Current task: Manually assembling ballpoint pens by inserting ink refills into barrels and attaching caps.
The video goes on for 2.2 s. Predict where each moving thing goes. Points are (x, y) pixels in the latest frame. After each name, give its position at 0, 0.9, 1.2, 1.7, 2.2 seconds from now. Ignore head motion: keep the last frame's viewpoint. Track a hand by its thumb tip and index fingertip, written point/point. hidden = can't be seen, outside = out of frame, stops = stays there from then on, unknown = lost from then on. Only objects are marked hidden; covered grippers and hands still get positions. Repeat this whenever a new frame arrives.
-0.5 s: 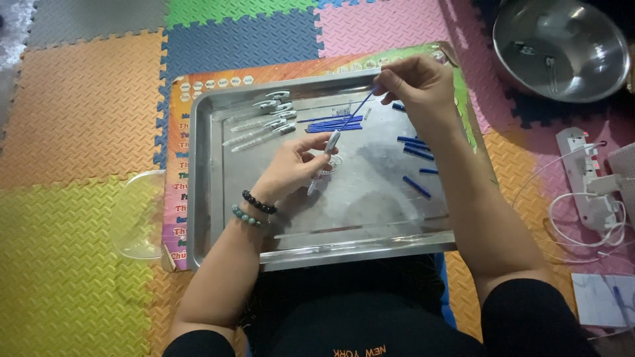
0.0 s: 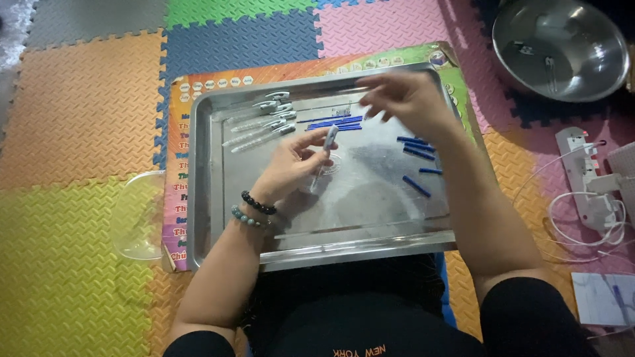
blue pen cap piece: hidden (351, 101) (344, 110) (345, 118) hidden
right hand: (367, 98)/(360, 83) (352, 98)/(357, 81) (346, 103)/(350, 89) (345, 108)/(352, 101) (342, 120)/(344, 117)

